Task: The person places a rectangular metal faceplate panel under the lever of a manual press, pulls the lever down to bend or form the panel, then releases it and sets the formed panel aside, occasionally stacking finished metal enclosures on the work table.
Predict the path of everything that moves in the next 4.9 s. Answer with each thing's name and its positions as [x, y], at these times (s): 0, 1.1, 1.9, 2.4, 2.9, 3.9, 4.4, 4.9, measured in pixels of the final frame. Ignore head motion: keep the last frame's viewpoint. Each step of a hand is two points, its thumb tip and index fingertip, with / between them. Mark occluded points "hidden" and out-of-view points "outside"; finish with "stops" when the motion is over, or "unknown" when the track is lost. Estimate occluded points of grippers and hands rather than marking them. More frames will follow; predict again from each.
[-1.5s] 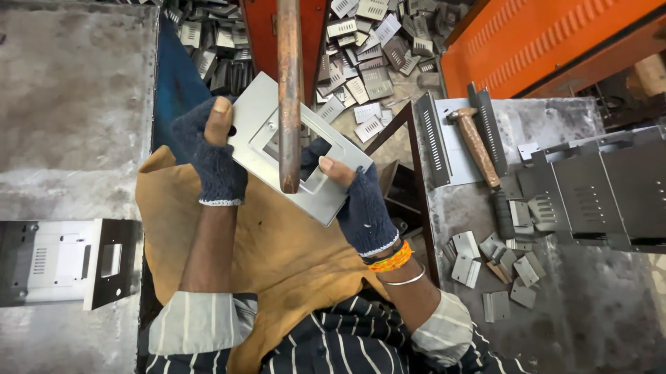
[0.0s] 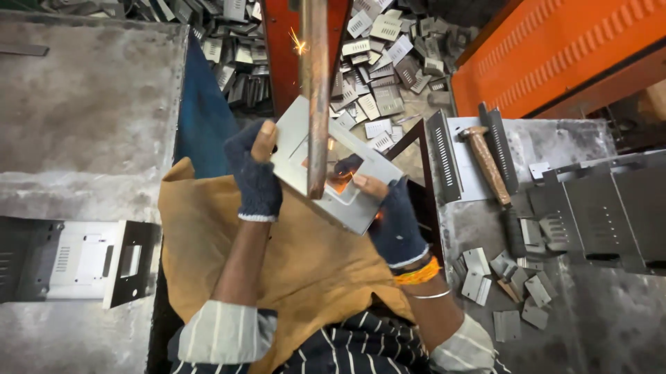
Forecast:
metal enclosure with rectangular window: [335, 166] [380, 234] [16, 235] [102, 237] stops
metal enclosure with rectangular window: hidden hidden hidden hidden outside outside [556, 265] [397, 247]
left hand: [270, 125]/[271, 148] [265, 192]/[297, 197] outside [99, 289]/[95, 283] [387, 235]/[387, 230] [454, 240]/[449, 244] [401, 197]/[414, 192] [296, 212]/[325, 230]
right hand: [364, 181]/[352, 164] [425, 214]/[404, 217] [272, 292]/[273, 268] [324, 264]/[328, 246] [484, 217]/[492, 210] outside outside [472, 224]/[433, 225]

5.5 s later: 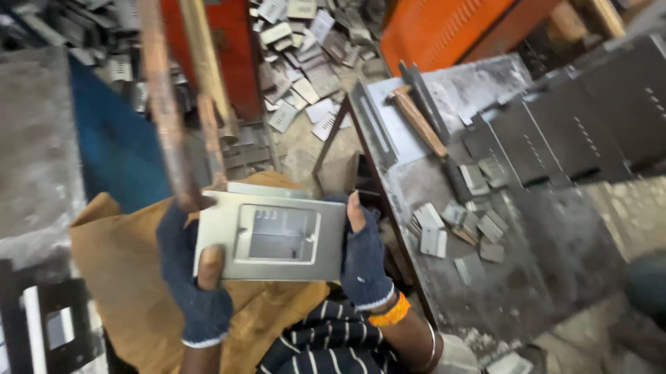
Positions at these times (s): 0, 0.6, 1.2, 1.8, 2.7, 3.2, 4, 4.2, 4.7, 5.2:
metal enclosure with rectangular window: [273, 237] [282, 228] [274, 233] [275, 241] [231, 219] [246, 195] [250, 194] [249, 195] [248, 200] [250, 201]
small bent metal bracket: [428, 217] [427, 213] [427, 210] [347, 201] [276, 191] [243, 196] [239, 199] stops
left hand: [201, 246]/[189, 202] [224, 229]/[215, 202] [216, 234]/[207, 207] [209, 232]/[212, 220] [148, 174]/[159, 166] [191, 143]/[194, 146] [190, 146]/[197, 151] [189, 138]/[214, 137] [177, 153]/[192, 157] [200, 158]/[188, 155]
right hand: [353, 209]/[342, 201] [421, 219]/[435, 207] [421, 223]/[431, 210] [388, 178]/[364, 183] [277, 221]/[267, 195] [236, 210]/[233, 163] [235, 213]/[228, 178] [236, 213]/[224, 192] [234, 217]/[221, 199] [241, 218]/[228, 202]

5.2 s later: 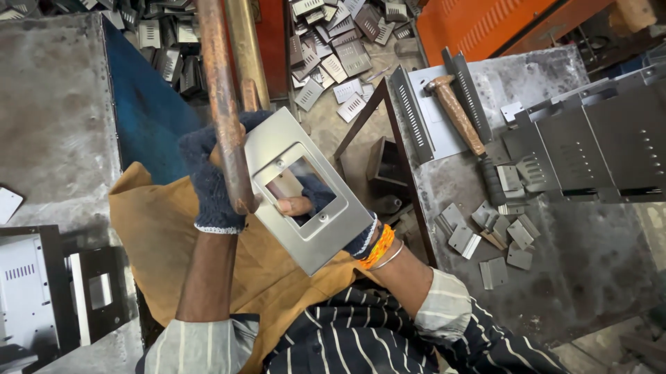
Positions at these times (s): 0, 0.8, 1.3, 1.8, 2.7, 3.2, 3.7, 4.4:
metal enclosure with rectangular window: [300, 191] [301, 174] [263, 156] [257, 157] [289, 183] [296, 276] [43, 328] [4, 318]
small bent metal bracket: [284, 188] [290, 180] [261, 167] [261, 170] hidden hidden hidden hidden
left hand: [242, 138]/[231, 134] [239, 130]/[240, 119] [175, 107]/[195, 98] [172, 121]/[190, 118] [194, 154]/[218, 141] [185, 240]/[225, 223] outside outside
right hand: [287, 208]/[271, 188] [348, 182]/[322, 176] [302, 173]/[305, 151] [299, 177]/[297, 159] [338, 192]/[334, 174] [358, 241]/[341, 228] [207, 305]/[200, 260] [284, 261]/[284, 238]

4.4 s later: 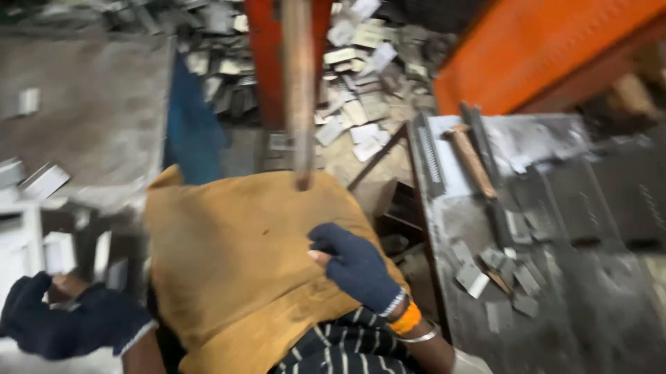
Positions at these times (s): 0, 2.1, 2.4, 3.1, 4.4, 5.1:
metal enclosure with rectangular window: [68, 260] hidden hidden hidden [85, 296] [85, 296]
metal enclosure with rectangular window: hidden [433, 251] [360, 242] [327, 209] [329, 219] [307, 196]
small bent metal bracket: [471, 278] [471, 278] [471, 278] [471, 278] [376, 196] [314, 194]
right hand: [315, 252]/[317, 232] [544, 200]/[514, 232] [491, 204]/[442, 211] [390, 196]/[378, 199] [399, 189]/[386, 191] [333, 195]/[327, 172]

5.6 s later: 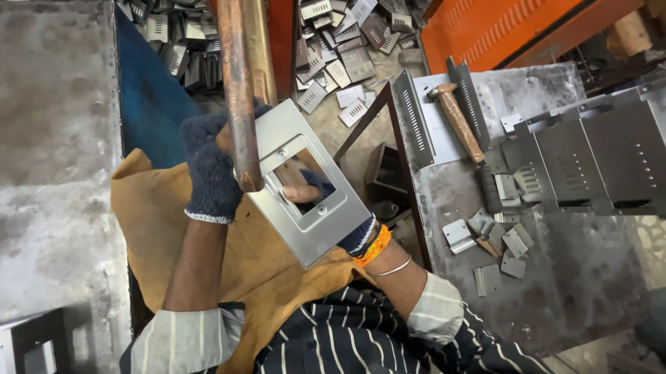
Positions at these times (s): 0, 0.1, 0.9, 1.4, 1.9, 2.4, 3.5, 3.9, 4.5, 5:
metal enclosure with rectangular window: [300, 183] [300, 182] [300, 185] [302, 184] [303, 184] [309, 178] [284, 142] stops
small bent metal bracket: [285, 182] [287, 180] [287, 183] [288, 183] [288, 182] [293, 176] [284, 154] [289, 152] [285, 154] [283, 150]
left hand: [246, 114]/[256, 116] [248, 117]/[257, 114] [247, 123]/[248, 124] [248, 129]/[240, 121] [252, 125]/[255, 118] [250, 120]/[261, 117] [203, 79]/[213, 112] [221, 85]/[232, 103] [207, 80]/[217, 113] [208, 89]/[220, 106]
right hand: [293, 199]/[282, 173] [294, 204]/[282, 178] [289, 211]/[277, 191] [289, 201]/[276, 181] [284, 195]/[274, 182] [296, 193]/[295, 171] [315, 165]/[305, 150] [315, 149]/[314, 144] stops

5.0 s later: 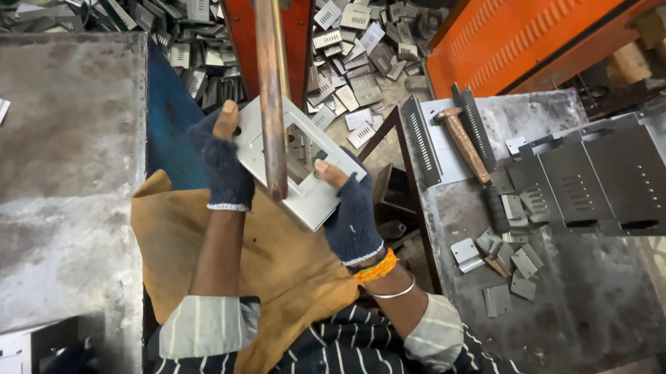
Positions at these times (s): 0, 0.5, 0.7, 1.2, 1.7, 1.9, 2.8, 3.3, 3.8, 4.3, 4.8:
metal enclosure with rectangular window: [299, 162] [299, 172] [294, 167] [286, 175] [295, 175] [299, 181] [304, 258] [268, 313] outside outside [110, 285]
small bent metal bracket: [298, 169] [295, 179] [294, 170] [287, 179] [295, 177] [298, 183] [310, 245] hidden hidden hidden hidden
left hand: [228, 113]/[238, 128] [227, 120]/[237, 132] [228, 114]/[237, 132] [225, 113]/[244, 127] [233, 112]/[249, 132] [238, 119]/[249, 144] [194, 209]/[237, 192] [223, 237]/[232, 232] outside [82, 317]/[61, 315] [284, 242]/[288, 233]
right hand: [323, 169]/[323, 165] [328, 186]/[328, 174] [325, 179]/[324, 172] [313, 186]/[316, 176] [324, 203]/[322, 185] [332, 196]/[333, 179] [356, 236]/[347, 233] [341, 309]/[339, 296] [176, 368]/[173, 343] [272, 280]/[272, 264] [353, 224]/[354, 215]

